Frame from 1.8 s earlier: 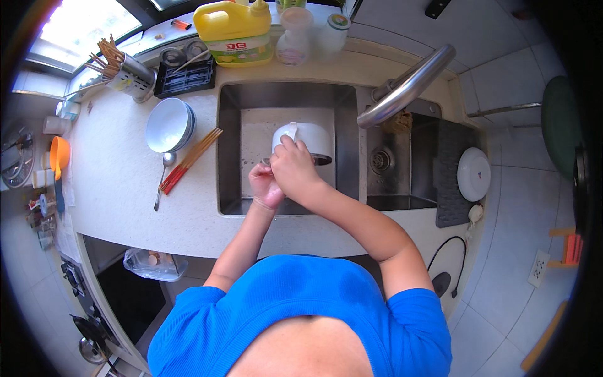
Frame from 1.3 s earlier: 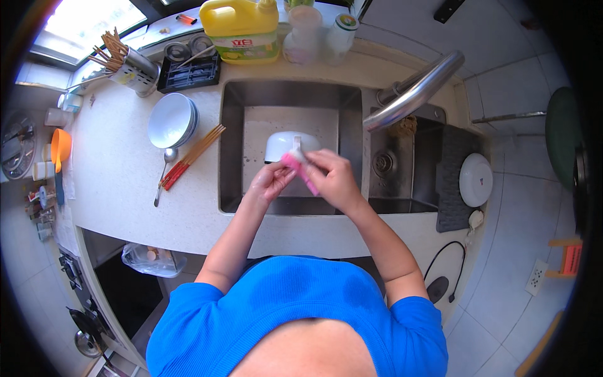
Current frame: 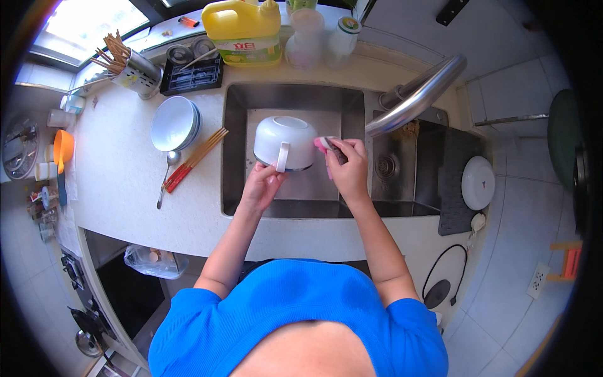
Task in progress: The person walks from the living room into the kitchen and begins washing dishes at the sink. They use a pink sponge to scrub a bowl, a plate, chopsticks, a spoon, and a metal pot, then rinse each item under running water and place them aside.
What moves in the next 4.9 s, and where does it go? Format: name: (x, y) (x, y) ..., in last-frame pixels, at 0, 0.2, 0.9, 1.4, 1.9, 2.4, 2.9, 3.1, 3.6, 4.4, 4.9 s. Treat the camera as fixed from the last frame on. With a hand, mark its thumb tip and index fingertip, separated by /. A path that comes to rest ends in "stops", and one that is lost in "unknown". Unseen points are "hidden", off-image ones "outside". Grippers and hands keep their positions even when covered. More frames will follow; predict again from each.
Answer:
white metal pot with handle: (285, 142) (284, 152) (293, 162) (292, 159) (282, 153) (164, 116) stops
pink sponge: (327, 150) (311, 161) (326, 145) (319, 143) (339, 167) (330, 180) (331, 181) (333, 188) (365, 124) (306, 169) (276, 193)
left hand: (276, 162)/(277, 152) (279, 170)/(281, 155) (280, 189)/(285, 173) (276, 193)/(284, 167) (256, 184)/(261, 174) (150, 144)/(152, 129) (150, 153)/(156, 132) (218, 168)/(221, 151) (292, 192)/(295, 189) (282, 200)/(286, 198) (242, 220)/(246, 216)
right hand: (330, 153)/(330, 142) (313, 162)/(312, 148) (325, 146)/(324, 146) (320, 148)/(315, 140) (338, 163)/(337, 154) (341, 167)/(329, 164) (346, 169)/(324, 168) (345, 173)/(328, 171) (365, 131)/(368, 120) (352, 162)/(352, 162) (276, 178)/(272, 182)

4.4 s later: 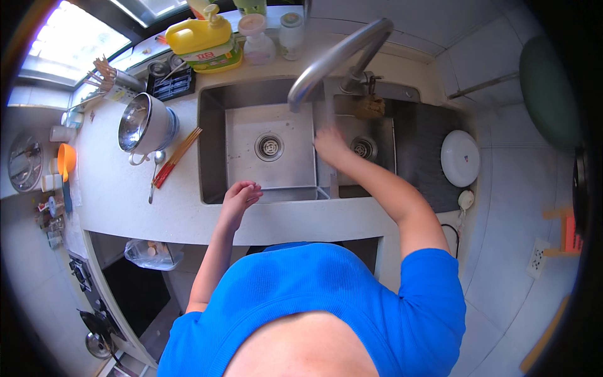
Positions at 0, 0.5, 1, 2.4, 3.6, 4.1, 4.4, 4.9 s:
pink sponge: (275, 158) (252, 183) (219, 194) (289, 112) (231, 158) (283, 184) (250, 157) (281, 182)
left hand: (250, 186)/(254, 184) (218, 207)/(222, 204) (213, 210)/(215, 207) (211, 200)/(214, 197) (211, 203)/(214, 200) stops
right hand: (320, 148)/(321, 147) (251, 169)/(248, 173) (216, 175)/(216, 177) (292, 119)/(289, 111) (235, 164)/(229, 159) (285, 188)/(280, 189) (257, 161)/(254, 161) (288, 189)/(284, 182)

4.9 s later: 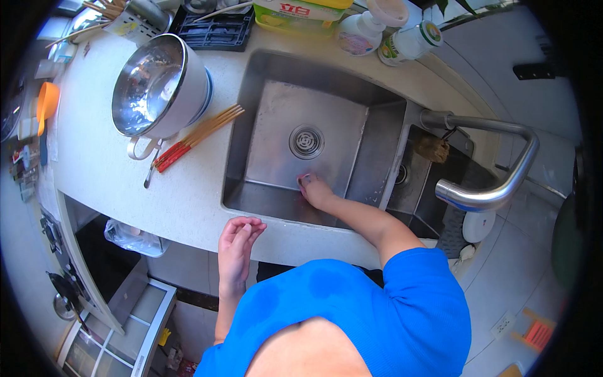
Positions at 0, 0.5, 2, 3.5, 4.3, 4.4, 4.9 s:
pink sponge: (304, 180) (360, 166) (346, 159) hidden (347, 147) (347, 145) (351, 150)
left hand: (244, 226)/(249, 221) (236, 229)/(242, 223) (345, 142)/(354, 146) (342, 126)/(360, 136) (336, 151)/(331, 138) (344, 155)/(340, 139) (336, 153)/(329, 136)
right hand: (310, 190)/(307, 180) (349, 174)/(349, 172) (456, 124)/(453, 121) (349, 142)/(353, 130) (360, 132)/(347, 131) (355, 128)/(342, 127) (371, 137)/(352, 134)

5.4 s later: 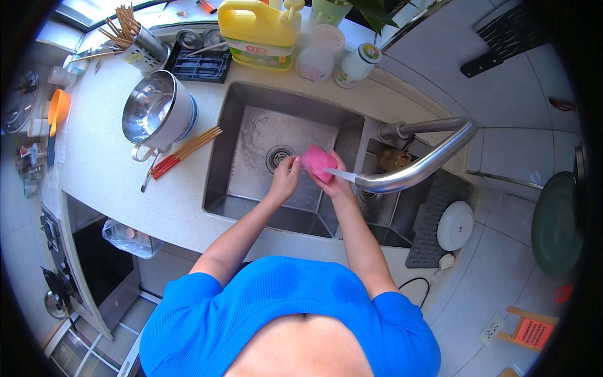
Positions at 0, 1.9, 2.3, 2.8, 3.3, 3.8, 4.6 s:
white metal pot with handle: (156, 110) (156, 110) (156, 110) (156, 110) (156, 110) (162, 108) (308, 152)
pink sponge: (318, 163) (322, 169) (333, 170) (310, 216) (226, 89) (222, 65) (210, 65)
left hand: (298, 159)/(298, 158) (313, 156)/(322, 157) (322, 155)/(328, 158) (321, 161)/(323, 163) (288, 165)/(292, 166) (151, 158)/(144, 152) (278, 172)/(278, 153)
right hand: (333, 149)/(319, 150) (333, 148)/(320, 153) (338, 152)/(330, 165) (318, 195)/(304, 195) (242, 75)/(235, 79) (220, 56)/(234, 62) (349, 192)/(348, 188)

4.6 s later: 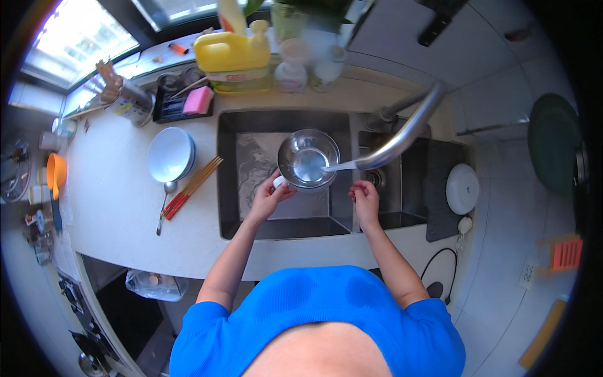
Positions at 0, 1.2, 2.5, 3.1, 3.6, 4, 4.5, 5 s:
white metal pot with handle: (308, 160) (299, 162) (304, 165) (311, 158) (307, 173) (286, 187) (327, 208) (458, 165)
blue and white bowl: (171, 155) (171, 155) (171, 155) (171, 155) (171, 155) (171, 155) (168, 151) (175, 143)
left hand: (285, 184)/(281, 168) (282, 180)/(281, 174) (298, 189)/(293, 185) (290, 171)/(288, 172) (297, 168)/(299, 167) (174, 177)/(171, 187) (155, 168)/(150, 163) (164, 169)/(162, 162)
right hand: (355, 186)/(353, 183) (304, 186)/(298, 179) (303, 183)/(297, 182) (332, 170)/(323, 166) (332, 182)/(326, 191) (307, 201)/(309, 201) (349, 224)/(348, 221) (450, 181)/(448, 182)

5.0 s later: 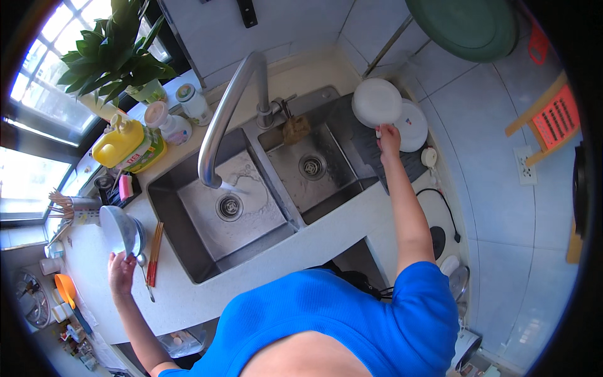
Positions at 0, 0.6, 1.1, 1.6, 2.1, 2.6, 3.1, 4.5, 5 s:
blue and white bowl: (118, 232) (231, 190) (247, 185) (235, 187) (240, 193) (232, 218) (256, 202) (404, 143) (398, 146)
blue and white bowl: (135, 237) (135, 237) (135, 237) (135, 237) (135, 237) (135, 237) (129, 237) (228, 192) (249, 200)
left hand: (123, 253)/(121, 248) (228, 209)/(230, 199) (239, 202)/(237, 187) (238, 203)/(227, 183) (226, 196)/(231, 192) (167, 234)/(170, 240) (128, 252)/(124, 251) (228, 213)/(229, 200) (240, 214)/(235, 196)
right hand: (380, 123)/(379, 126) (369, 124)/(371, 126) (238, 185)/(237, 188) (244, 177)/(239, 177) (257, 192)/(258, 183) (253, 228)/(235, 212) (268, 220)/(267, 189) (395, 163)/(397, 150) (238, 197)/(235, 196)

